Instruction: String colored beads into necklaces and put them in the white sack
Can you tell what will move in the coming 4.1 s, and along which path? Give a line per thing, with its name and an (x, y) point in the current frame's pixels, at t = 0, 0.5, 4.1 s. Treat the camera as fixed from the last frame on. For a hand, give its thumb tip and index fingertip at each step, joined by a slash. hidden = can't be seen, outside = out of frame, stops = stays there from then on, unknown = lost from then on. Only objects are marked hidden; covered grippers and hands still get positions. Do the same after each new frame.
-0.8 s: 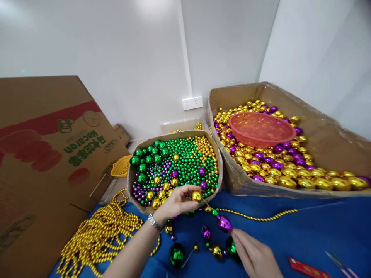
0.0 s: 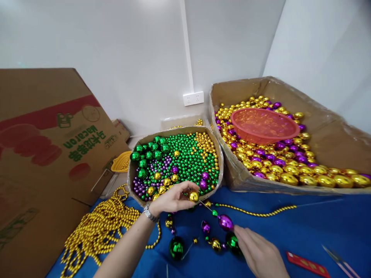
long beading needle: (208, 207) (207, 207) (205, 196)
large gold bead: (194, 197) (193, 199) (210, 204)
left hand: (195, 204)/(201, 191) (195, 207)/(200, 194) (183, 171)/(185, 170)
right hand: (241, 237)/(232, 229) (241, 236)/(232, 229) (233, 228)/(229, 220)

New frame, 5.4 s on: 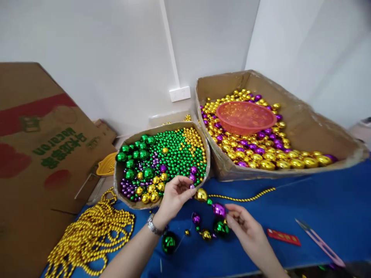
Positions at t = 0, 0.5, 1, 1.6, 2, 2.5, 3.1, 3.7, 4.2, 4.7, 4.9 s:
multicolored bead necklace: (206, 235) (208, 233) (210, 232) (216, 228) (221, 227) (219, 226) (218, 225) (217, 226) (217, 229) (212, 228) (212, 229)
long beading needle: (197, 192) (231, 206) (244, 201) (245, 214) hidden hidden hidden hidden hidden hidden hidden
large gold bead: (201, 195) (231, 211) (244, 215) (266, 217) (264, 211) (262, 204) (255, 223) stops
small purple bead: (192, 187) hidden hidden hidden (266, 230) stops
large purple bead: (219, 210) (240, 220) (239, 224) (240, 220) (241, 218) (241, 218) (241, 218) (241, 218) (241, 218) hidden hidden
small green bead: (209, 202) hidden hidden (241, 205) (242, 204) (239, 205) (239, 205) (239, 205) (239, 205) hidden hidden
left hand: (197, 190)/(192, 184) (230, 202)/(226, 200) (251, 192)/(247, 193) (235, 218)/(247, 213) (216, 222)/(225, 225) (219, 224)/(228, 231) (221, 227)/(229, 234) (222, 230)/(230, 233) (225, 224)/(229, 226) (227, 210)/(228, 220) (228, 214)/(227, 219)
right hand: (228, 217)/(226, 209) (243, 219)/(241, 213) (253, 212)/(243, 201) (242, 220)/(238, 229) (275, 223)/(263, 216) (277, 217)/(269, 209) (263, 206)/(255, 200) (248, 209)/(252, 210) (247, 203)/(249, 210) (227, 201)/(224, 200) (224, 202)/(220, 200)

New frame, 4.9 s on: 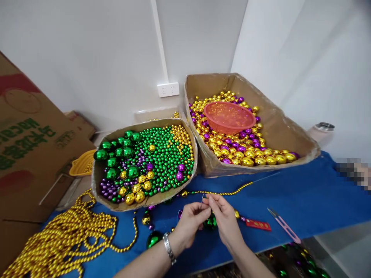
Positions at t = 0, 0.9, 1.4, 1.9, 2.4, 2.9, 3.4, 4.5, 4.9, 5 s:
multicolored bead necklace: (197, 224) (193, 227) (195, 227) (195, 227) (196, 227) (196, 228) (196, 228) (198, 230) (197, 232) (196, 232)
long beading needle: hidden hidden hidden hidden hidden hidden hidden (214, 197) (203, 203) (202, 189)
left hand: (213, 208)/(211, 213) (198, 205)/(198, 211) (200, 212)/(204, 211) (200, 212)/(205, 212) (200, 214)/(204, 208) (199, 214)/(202, 207) (199, 214)/(203, 208) (201, 210)/(206, 204) (198, 210)/(206, 203) (203, 229)/(214, 219)
right hand: (209, 197)/(205, 196) (204, 208)/(204, 214) (208, 211)/(204, 209) (207, 211)/(203, 210) (207, 210)/(202, 208) (209, 212)/(205, 210) (209, 211)/(204, 210) (239, 190)/(232, 191) (213, 201)/(211, 205) (215, 197)/(216, 205)

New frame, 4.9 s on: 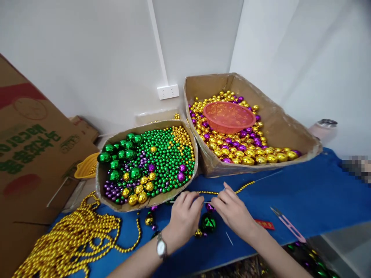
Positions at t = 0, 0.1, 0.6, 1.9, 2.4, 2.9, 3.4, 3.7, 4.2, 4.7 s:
multicolored bead necklace: (198, 232) (197, 232) (182, 227) (173, 223) stops
long beading needle: (204, 202) (203, 189) hidden (253, 189) (210, 196) (198, 208) (199, 206) (200, 206) stops
large gold bead: hidden hidden hidden (217, 203) (175, 195) (172, 197) (173, 199) stops
large purple bead: (210, 207) (214, 208) hidden (205, 231) stops
left hand: (199, 210)/(207, 203) (205, 228)/(215, 218) (191, 230)/(198, 211) (222, 208)/(221, 197) (175, 196)/(177, 184) (171, 197)/(174, 187) (172, 200)/(175, 190) (173, 200)/(178, 189) (176, 200)/(179, 188) (175, 197)/(178, 190)

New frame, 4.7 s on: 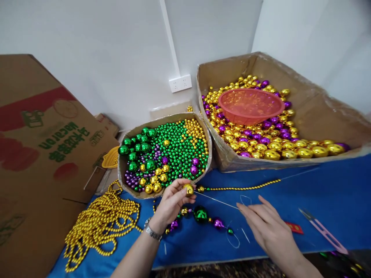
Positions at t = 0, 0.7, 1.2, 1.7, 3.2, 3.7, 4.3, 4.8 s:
long beading needle: (216, 200) (219, 200) (218, 204) (222, 204) (229, 193) (213, 195) (211, 197) (215, 198)
large gold bead: (188, 190) (189, 189) (197, 195) (207, 192) (242, 210) (225, 208) (224, 209) (223, 205)
small purple bead: hidden hidden hidden hidden (215, 178) (198, 181) (196, 180) (207, 189)
left hand: (187, 188)/(191, 182) (190, 189)/(193, 181) (199, 196)/(198, 184) (211, 196)/(208, 186) (212, 177)/(215, 176) (197, 179)/(197, 180) (196, 179)/(195, 180) (210, 190)/(207, 187)
right hand: (248, 213)/(236, 206) (251, 214)/(239, 207) (246, 216)/(234, 207) (244, 217)/(232, 210) (253, 221)/(246, 218) (236, 219)/(229, 215) (235, 220)/(227, 214) (234, 215)/(227, 210)

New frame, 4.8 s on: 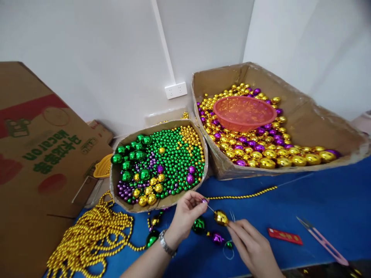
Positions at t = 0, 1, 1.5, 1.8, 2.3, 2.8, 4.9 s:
multicolored bead necklace: (184, 225) (184, 225) (184, 225) (184, 225) (183, 226) (183, 236) (183, 236)
long beading needle: (213, 210) (215, 200) (217, 194) (216, 191) (276, 189) (223, 203) (212, 190)
large gold bead: (221, 218) (228, 219) (232, 220) (238, 226) (236, 225) stops
small purple bead: (204, 202) hidden hidden hidden hidden (241, 220) hidden
large green bead: (145, 175) (155, 181) (162, 185) (229, 239) (230, 233) (192, 192) (226, 206)
left hand: (207, 202)/(204, 199) (163, 181)/(163, 173) (169, 194)/(167, 177) (242, 277)/(242, 227) (240, 252)/(242, 220) (187, 188)/(193, 181) (195, 167)/(198, 165)

